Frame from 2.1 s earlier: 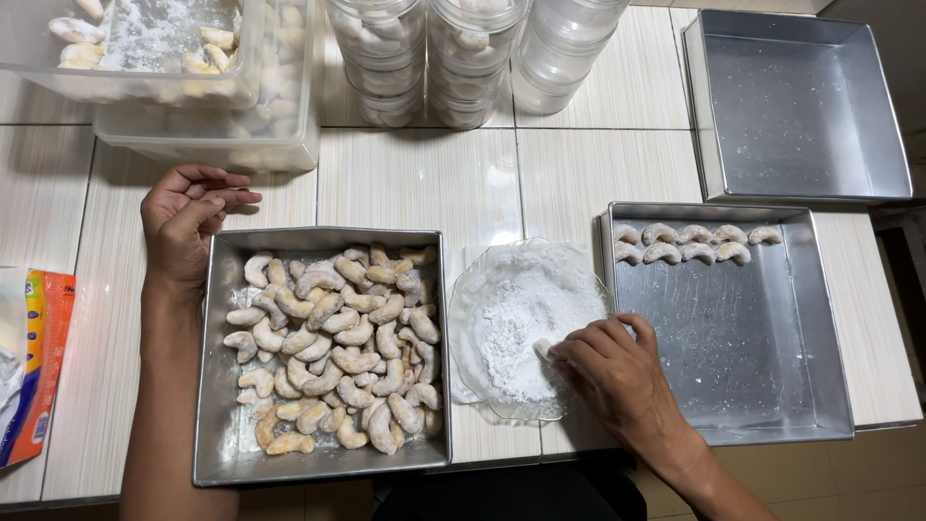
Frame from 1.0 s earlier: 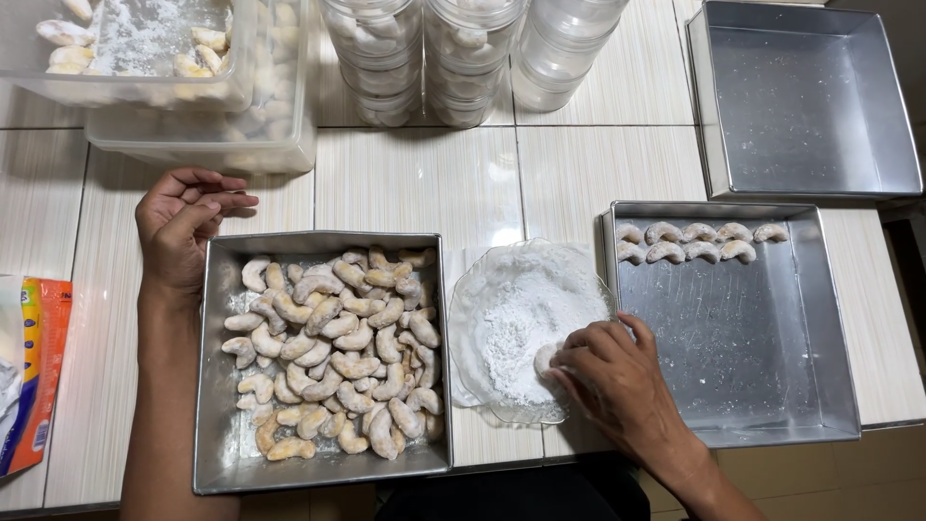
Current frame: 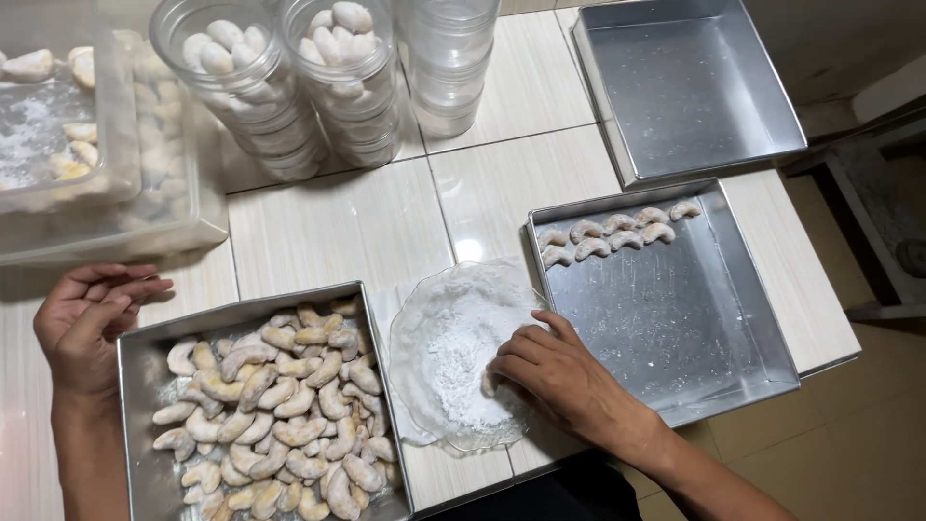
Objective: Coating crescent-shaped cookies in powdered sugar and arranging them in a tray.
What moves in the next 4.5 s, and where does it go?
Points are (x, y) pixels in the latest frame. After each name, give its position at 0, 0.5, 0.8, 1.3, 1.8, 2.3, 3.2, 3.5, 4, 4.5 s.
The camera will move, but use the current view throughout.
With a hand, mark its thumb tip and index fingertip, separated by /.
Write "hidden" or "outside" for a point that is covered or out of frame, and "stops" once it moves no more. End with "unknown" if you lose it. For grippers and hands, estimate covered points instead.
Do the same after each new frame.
crescent cookie: (489, 382) (493, 380) (574, 310) (700, 220) (683, 222) (681, 224) (685, 230) stops
crescent cookie: (266, 499) (266, 499) (266, 499) (266, 499) (266, 499) (266, 499) (266, 499) (266, 499) (266, 499) (315, 461)
right hand: (512, 371)/(495, 375) (506, 377)/(492, 362) (583, 318)/(577, 300) (703, 231)/(710, 211) (684, 234)/(692, 209) (686, 233)/(692, 211) (585, 314)/(572, 310) (494, 373)/(466, 378) (356, 458)/(317, 467) outside/(270, 517)

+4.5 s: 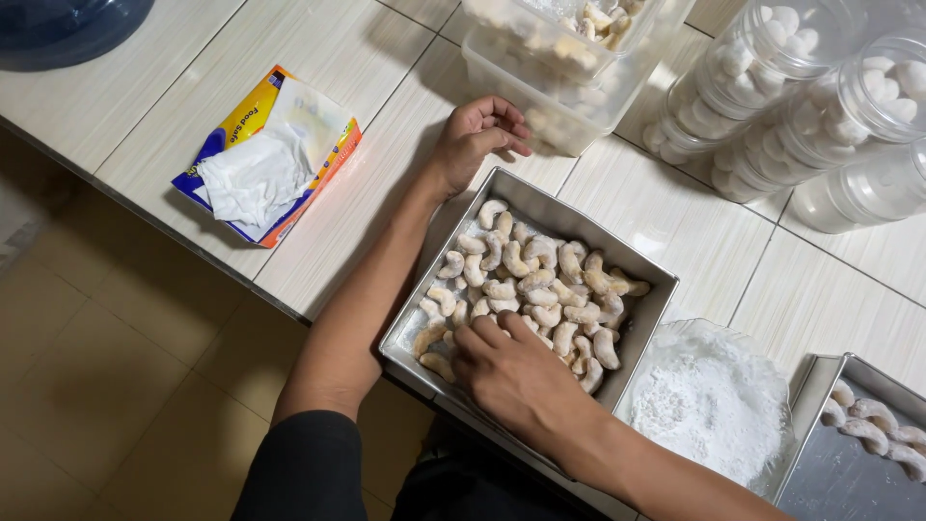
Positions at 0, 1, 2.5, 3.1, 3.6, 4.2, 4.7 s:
crescent cookie: (528, 366) (671, 392) (726, 450) (684, 441) (669, 440) (676, 446) (685, 445)
right hand: (467, 371)/(469, 370) (688, 417)/(667, 391) (741, 472)/(744, 456) (698, 458)/(696, 445) (696, 456)/(683, 442) (711, 465)/(692, 447) (706, 459)/(698, 448)

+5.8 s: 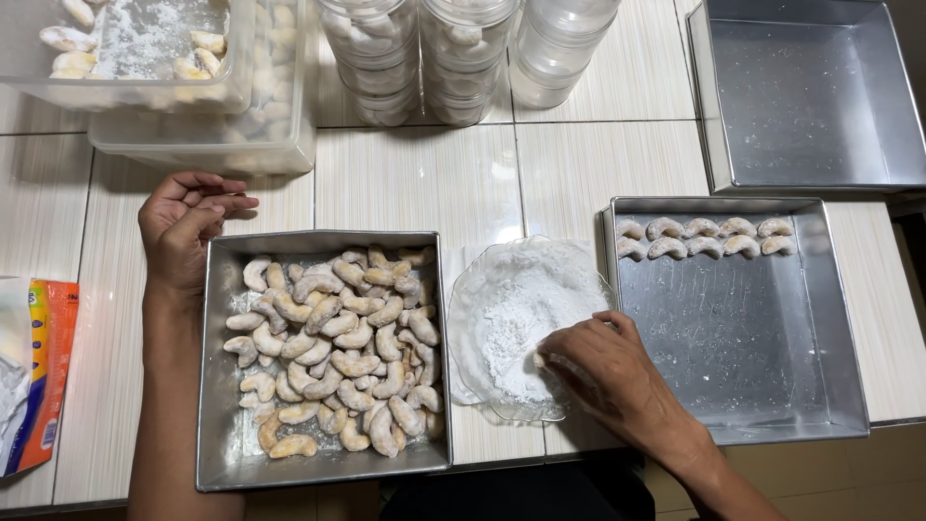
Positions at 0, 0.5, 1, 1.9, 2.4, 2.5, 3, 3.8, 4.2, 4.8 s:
crescent cookie: (541, 359) (552, 363) (531, 366) (517, 372) (524, 371) (528, 363) (526, 366) (532, 366) (529, 372) (532, 374)
right hand: (550, 371)/(543, 359) (575, 374)/(572, 357) (540, 376)/(535, 359) (535, 373)/(514, 367) (545, 378)/(528, 365) (543, 373)/(533, 357) (559, 378)/(531, 359) (549, 373)/(545, 358) (547, 382)/(538, 370) (539, 389)/(539, 372)

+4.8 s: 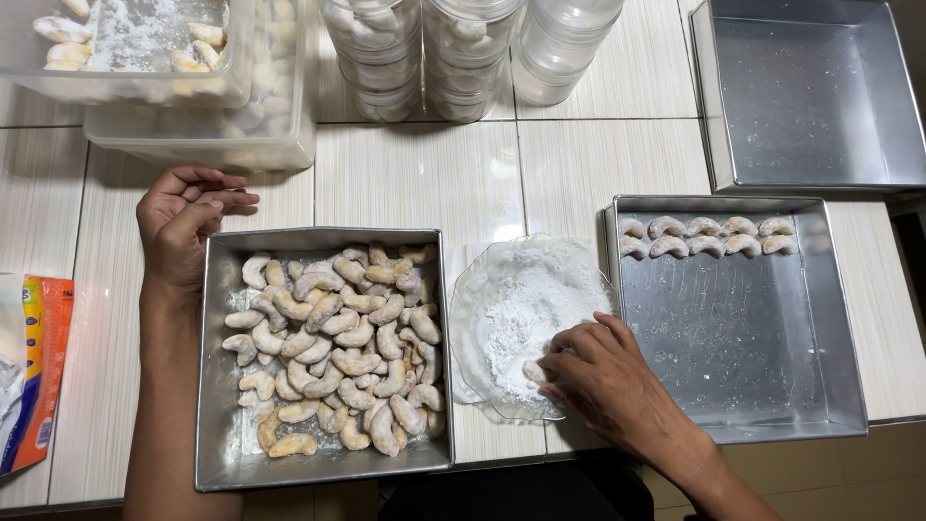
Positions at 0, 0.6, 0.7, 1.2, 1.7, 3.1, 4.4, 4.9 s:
crescent cookie: (534, 372) (532, 372) (532, 367) (532, 351) (529, 357) (535, 375) (535, 364) (540, 361)
right hand: (541, 387)/(541, 370) (554, 390)/(541, 375) (547, 377)/(541, 367) (547, 371)/(538, 351) (557, 367)/(537, 351) (560, 392)/(544, 370) (564, 375)/(546, 366) (565, 383)/(538, 381)

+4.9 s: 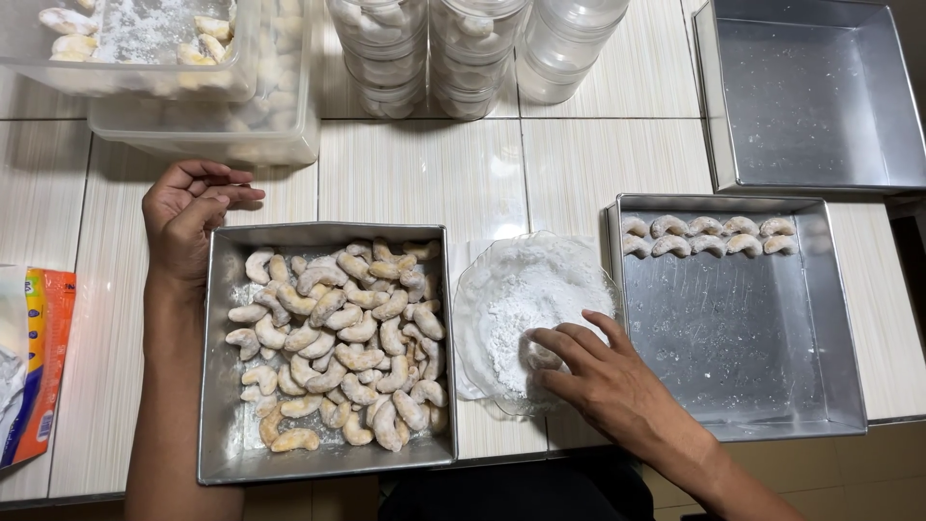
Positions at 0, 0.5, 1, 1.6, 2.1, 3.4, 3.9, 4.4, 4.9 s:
right hand: (567, 379)/(541, 378) (564, 369)/(552, 364) (575, 361)/(553, 350) (567, 374)/(543, 358) (554, 385)/(540, 369) (558, 370)/(547, 356) (567, 381)/(544, 356) (576, 364)/(564, 361) (560, 370)/(570, 360)

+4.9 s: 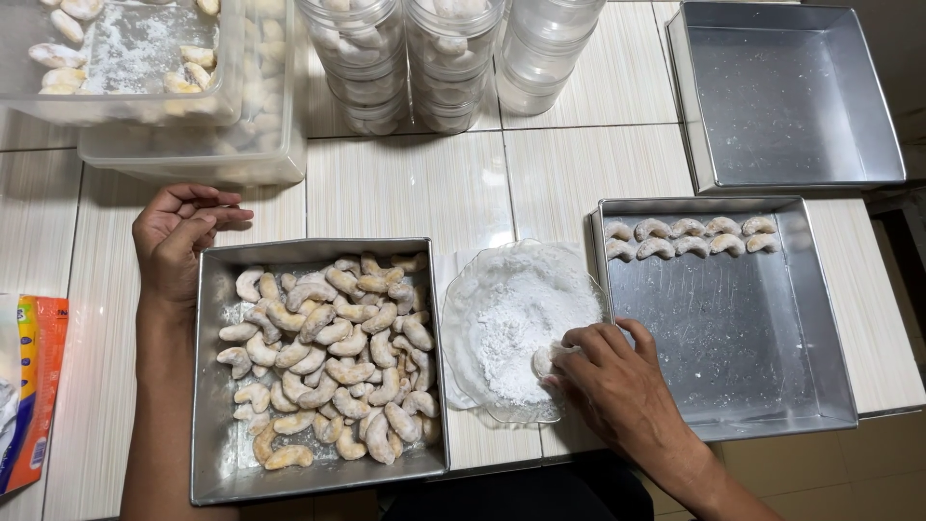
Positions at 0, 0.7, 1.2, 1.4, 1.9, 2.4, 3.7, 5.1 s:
crescent cookie: (544, 363) (544, 359) (534, 365) (534, 365) (536, 366) (533, 354) (625, 265) (613, 273)
right hand: (549, 375)/(558, 364) (558, 370)/(535, 374) (557, 356)/(548, 359) (558, 356)/(546, 352) (547, 364)/(548, 359) (559, 354)/(532, 337) (632, 282)/(638, 259) (540, 353)/(544, 354)

